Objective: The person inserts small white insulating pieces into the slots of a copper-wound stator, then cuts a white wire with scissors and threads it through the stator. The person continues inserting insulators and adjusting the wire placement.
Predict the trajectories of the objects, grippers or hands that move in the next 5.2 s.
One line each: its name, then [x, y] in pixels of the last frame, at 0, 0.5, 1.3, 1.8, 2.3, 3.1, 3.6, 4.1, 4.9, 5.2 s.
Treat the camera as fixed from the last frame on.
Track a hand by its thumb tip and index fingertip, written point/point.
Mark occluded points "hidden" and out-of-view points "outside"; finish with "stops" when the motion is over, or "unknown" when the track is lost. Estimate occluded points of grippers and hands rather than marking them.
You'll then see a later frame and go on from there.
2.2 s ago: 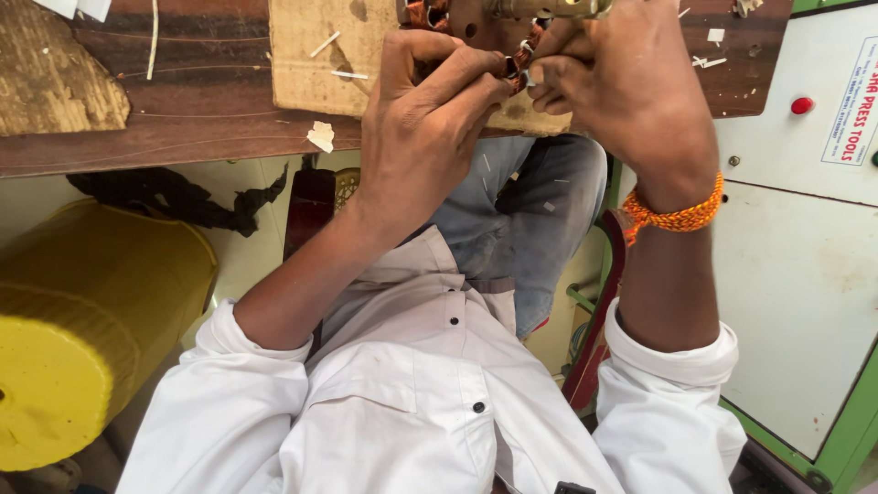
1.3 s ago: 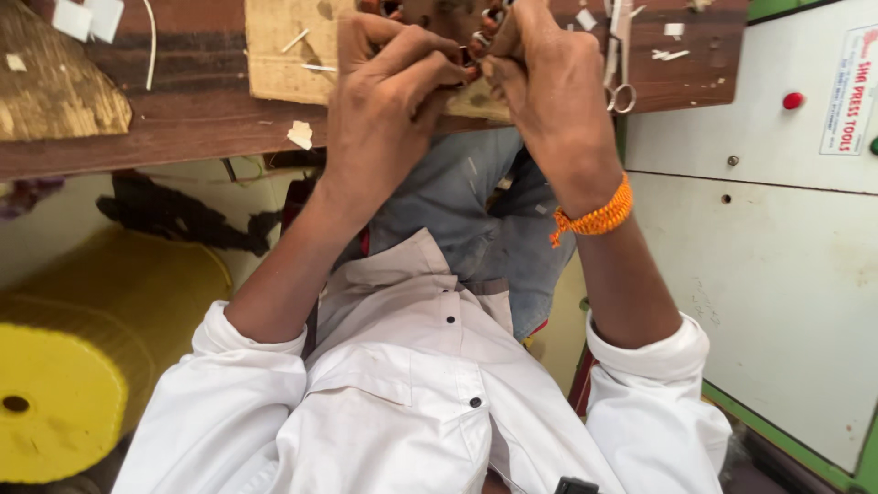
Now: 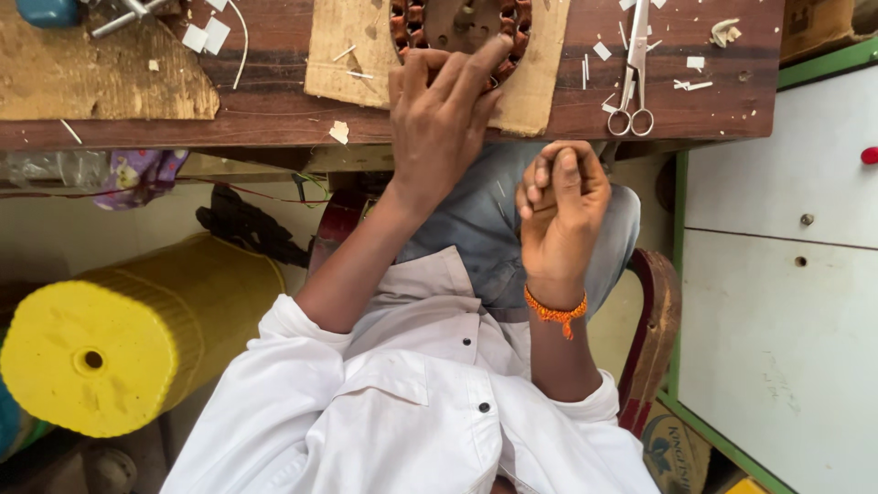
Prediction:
left hand: [501, 95]/[500, 42] [492, 95]/[482, 60] [503, 98]/[495, 61] [500, 101]/[502, 59] [496, 99]/[502, 61] [494, 96]/[501, 62] [496, 95]/[503, 71] [501, 89]/[503, 78] stops
right hand: [570, 155]/[552, 157] [563, 95]/[561, 98] [543, 104]/[548, 96] [551, 102]/[554, 97] [544, 86]/[550, 82] [531, 83]/[537, 73] [538, 96]/[539, 83] [543, 101]/[550, 84] [531, 112]/[558, 43] [500, 167]/[506, 130]

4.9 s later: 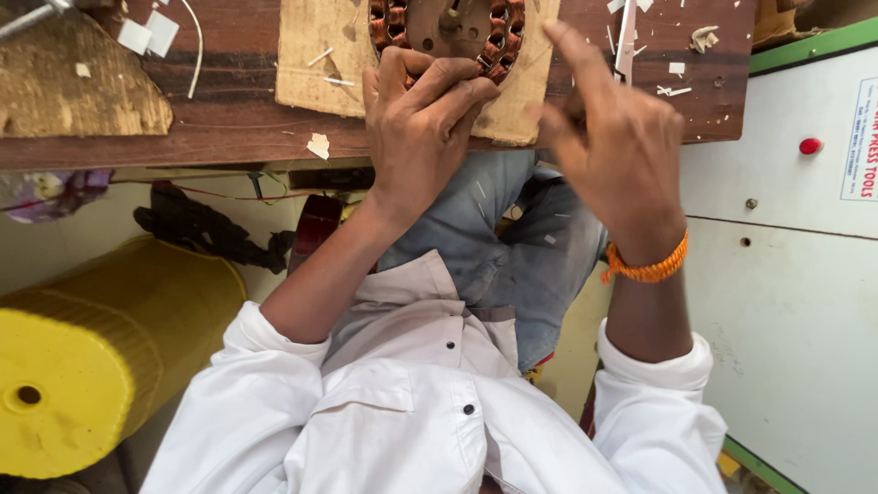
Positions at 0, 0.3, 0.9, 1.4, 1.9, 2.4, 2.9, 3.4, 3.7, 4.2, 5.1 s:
left hand: [489, 98]/[492, 89] [489, 99]/[488, 89] [485, 105]/[489, 88] [484, 108]/[486, 90] [482, 107]/[485, 91] [484, 112]/[484, 92] [485, 106]/[487, 91] [488, 105]/[487, 88] [479, 111]/[485, 89] [473, 104]/[481, 90] [399, 49]/outside
right hand: [522, 127]/[549, 55] [492, 187]/[495, 144] [525, 149]/[543, 129] [514, 196]/[526, 171] [494, 205]/[482, 165] [512, 140]/[505, 93] [588, 104]/[599, 76] [511, 100]/[516, 95] [778, 138]/[754, 114] [503, 104]/[511, 95] [505, 38]/[500, 24]

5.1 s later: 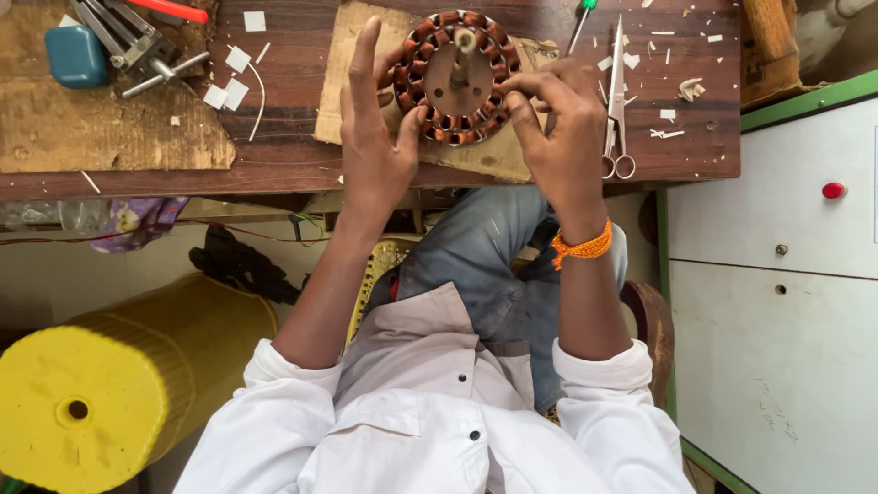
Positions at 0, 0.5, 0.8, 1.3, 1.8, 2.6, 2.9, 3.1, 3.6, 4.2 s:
left hand: [423, 105]/[371, 30] [414, 68]/outside [399, 86]/[369, 2] [399, 99]/[372, 0] [474, 143]/[498, 107] [427, 114]/[432, 112] [460, 160]/[459, 128] [480, 138]/[473, 124] [495, 163]/[499, 98] [499, 144]/[492, 123]
right hand: [511, 93]/[506, 82] [479, 111]/[493, 99] [458, 112]/[478, 96] [575, 113]/[572, 108] [531, 148]/[531, 151] [508, 172]/[514, 170] [556, 178]/[552, 179] [566, 196]/[562, 194] [561, 206]/[560, 210] [589, 173]/[587, 178]

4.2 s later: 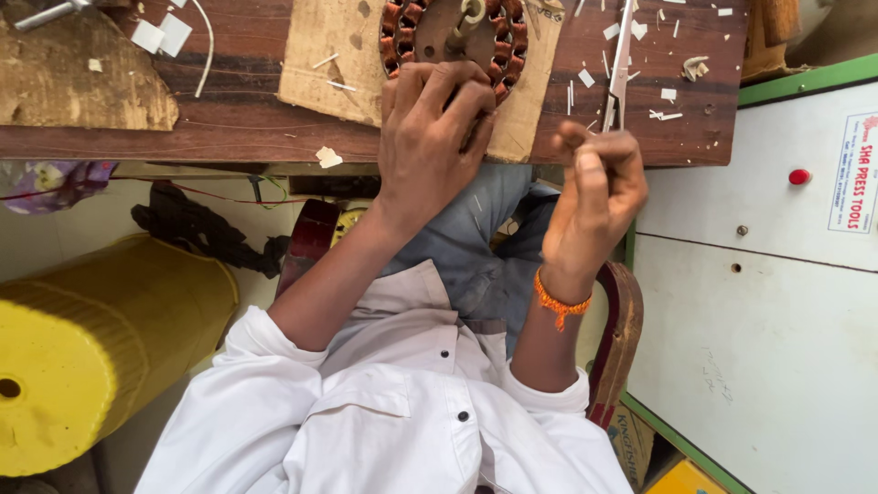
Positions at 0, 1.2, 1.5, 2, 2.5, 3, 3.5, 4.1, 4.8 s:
left hand: [491, 114]/[486, 92] [503, 109]/[484, 46] [504, 109]/[483, 45] [502, 106]/[483, 39] [504, 107]/[483, 39] [506, 106]/[483, 42] [501, 109]/[484, 35] [505, 105]/[483, 34] [499, 108]/[495, 87]
right hand: [585, 154]/[582, 158] [534, 117]/[542, 118] [541, 115]/[544, 115] [546, 111]/[545, 116] [538, 110]/[541, 109] [541, 104]/[543, 107] [541, 102]/[542, 104] [537, 104]/[540, 103] [535, 109]/[539, 107]

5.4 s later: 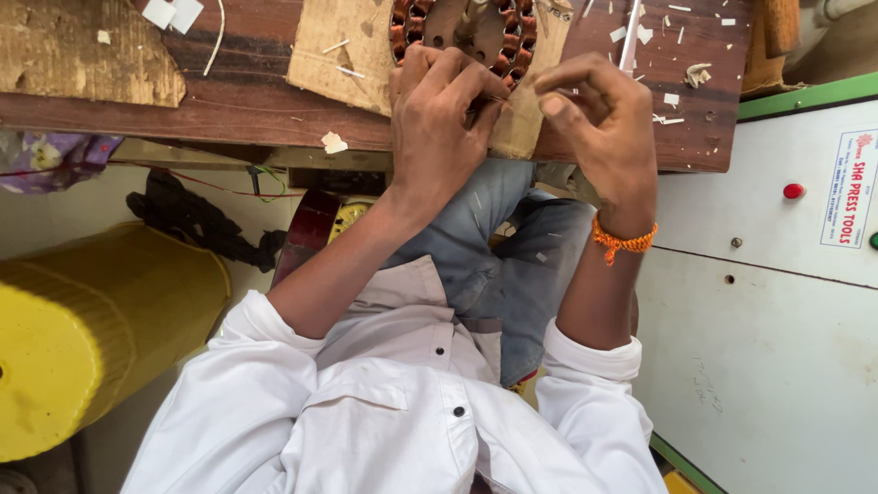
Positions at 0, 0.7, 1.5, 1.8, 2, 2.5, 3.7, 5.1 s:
left hand: [502, 104]/[500, 91] [498, 107]/[500, 104] [498, 112]/[500, 106] [498, 110]/[502, 102] [497, 112]/[499, 107] [498, 110]/[494, 107] [498, 112]/[501, 108] [440, 28]/outside
right hand: [538, 95]/[538, 81] [516, 217]/[509, 173] [512, 186]/[521, 171] [541, 139]/[580, 77] [508, 211]/[495, 173] [511, 189]/[497, 143] [660, 121]/[656, 112] [621, 217]/[616, 214]

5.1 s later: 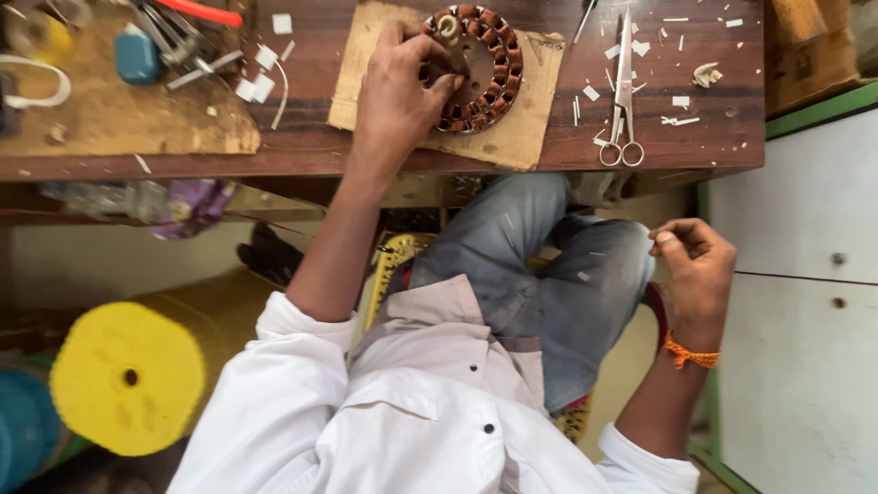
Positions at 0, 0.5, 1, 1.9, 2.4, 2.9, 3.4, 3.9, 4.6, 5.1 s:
copper-wound stator: [465, 70] [459, 128] stops
long white wire sleeve: [285, 93] [285, 93] hidden hidden [521, 232] [496, 245] [462, 263] [493, 244] [483, 242] [500, 234]
left hand: [457, 79]/[442, 55] [460, 98]/[461, 80] [299, 60]/[288, 56] [322, 115]/[319, 107] [474, 268]/[474, 254] [467, 247]/[456, 196] [461, 246]/[463, 210] [474, 233]/[436, 180] [468, 248]/[475, 230] [485, 235]/[495, 228]
right hand: [663, 232]/[658, 230] [688, 219]/[671, 237] [691, 234]/[680, 247] [577, 246]/[564, 259] [516, 243]/[515, 228] [490, 243]/[507, 225] [467, 261]/[468, 257] [476, 251]/[489, 244] [492, 258]/[499, 255] [498, 250]/[504, 246]

